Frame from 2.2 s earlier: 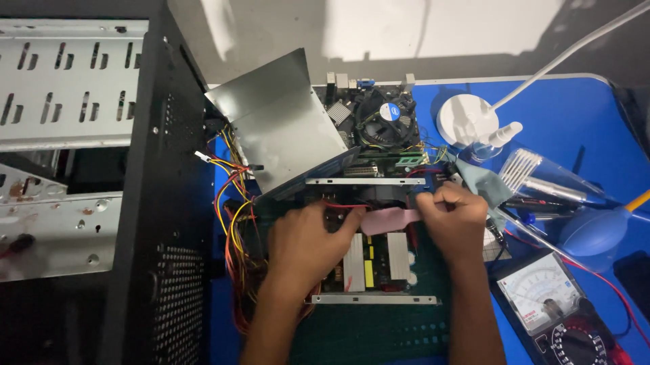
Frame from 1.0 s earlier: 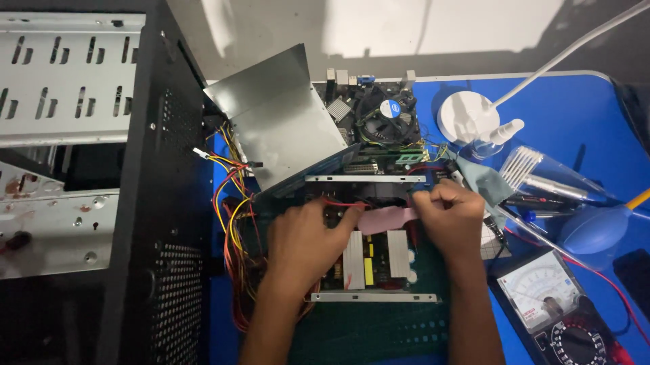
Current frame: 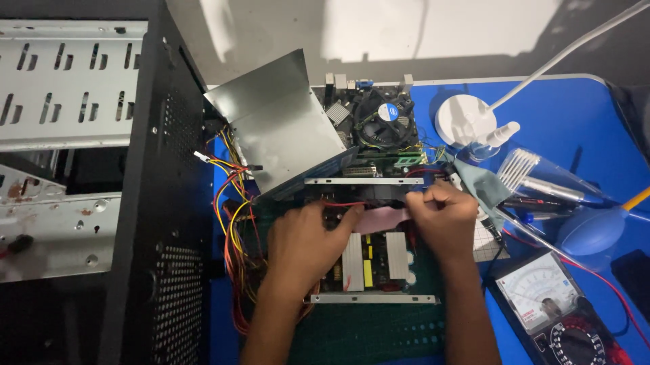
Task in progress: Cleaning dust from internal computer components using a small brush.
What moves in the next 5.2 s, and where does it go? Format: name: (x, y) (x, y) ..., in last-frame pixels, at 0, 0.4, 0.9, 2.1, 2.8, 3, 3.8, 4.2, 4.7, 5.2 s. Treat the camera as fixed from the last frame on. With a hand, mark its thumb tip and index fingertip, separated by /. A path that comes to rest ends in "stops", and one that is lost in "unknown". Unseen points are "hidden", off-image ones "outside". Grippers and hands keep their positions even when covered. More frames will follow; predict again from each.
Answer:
pink cleaning brush: (395, 216) (396, 215) (401, 213) (408, 213) (408, 214) (408, 214) (421, 211) (417, 212) (403, 213) (408, 211)
left hand: (353, 202)/(331, 224) (356, 202)/(331, 224) (361, 202)/(333, 227) (368, 198)/(333, 228) (367, 196)/(332, 232) (372, 196)/(337, 232) (367, 197)/(333, 233) (374, 204)/(336, 232) (361, 192)/(334, 231) (359, 187)/(331, 231)
right hand: (417, 196)/(425, 213) (420, 193)/(430, 213) (432, 185)/(441, 215) (435, 185)/(441, 212) (439, 191)/(449, 217) (440, 193)/(448, 218) (451, 192)/(458, 219) (444, 191)/(453, 217) (432, 193)/(440, 212) (447, 190)/(454, 222)

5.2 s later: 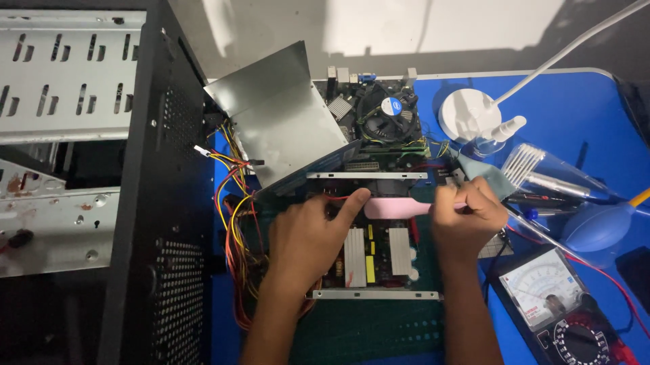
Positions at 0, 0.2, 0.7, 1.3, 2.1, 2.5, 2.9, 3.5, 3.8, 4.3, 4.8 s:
pink cleaning brush: (411, 208) (409, 207) (407, 211) (401, 211) (399, 209) (400, 217) (405, 213) (403, 213) (399, 212) (400, 210) (414, 211)
right hand: (451, 187)/(458, 220) (449, 184)/(453, 217) (444, 186)/(454, 217) (438, 182)/(447, 216) (429, 182)/(439, 209) (424, 193)/(433, 211) (431, 189)/(438, 208) (428, 192)/(437, 211) (423, 193)/(434, 212) (423, 189)/(436, 210) (446, 176)/(450, 193)

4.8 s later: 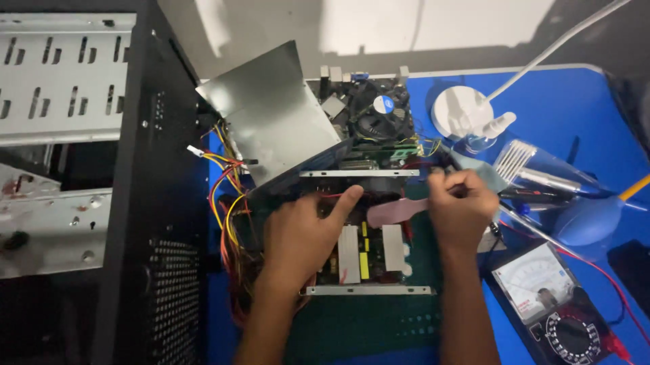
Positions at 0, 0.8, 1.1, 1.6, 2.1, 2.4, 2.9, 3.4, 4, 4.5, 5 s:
pink cleaning brush: (409, 208) (401, 210) (400, 208) (397, 209) (394, 209) stops
right hand: (441, 172)/(444, 190) (416, 183)/(421, 181) (415, 182)/(422, 178) (424, 180)/(424, 170) (422, 182)/(417, 168) (420, 181)/(416, 173) (414, 181)/(408, 173) (433, 179)/(421, 161) (416, 197)/(406, 171) (414, 198)/(408, 174) (421, 195)/(418, 176)

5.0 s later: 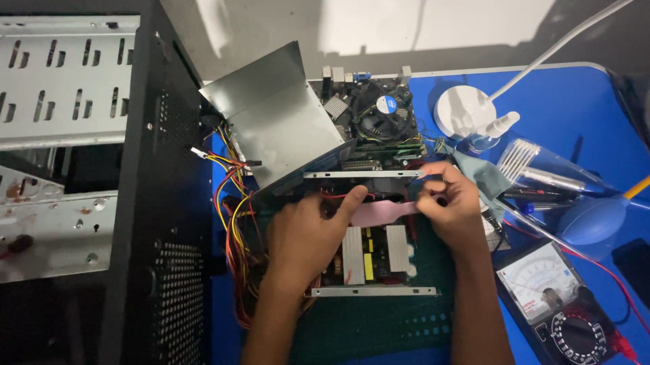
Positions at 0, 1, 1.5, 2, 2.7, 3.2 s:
pink cleaning brush: (394, 211) (398, 216) (401, 218) (397, 214) (400, 226) (397, 220)
right hand: (424, 196)/(421, 177) (426, 196)/(434, 182) (423, 192)/(433, 183) (413, 187)/(433, 196) (408, 199)/(433, 208) (410, 186)/(434, 201)

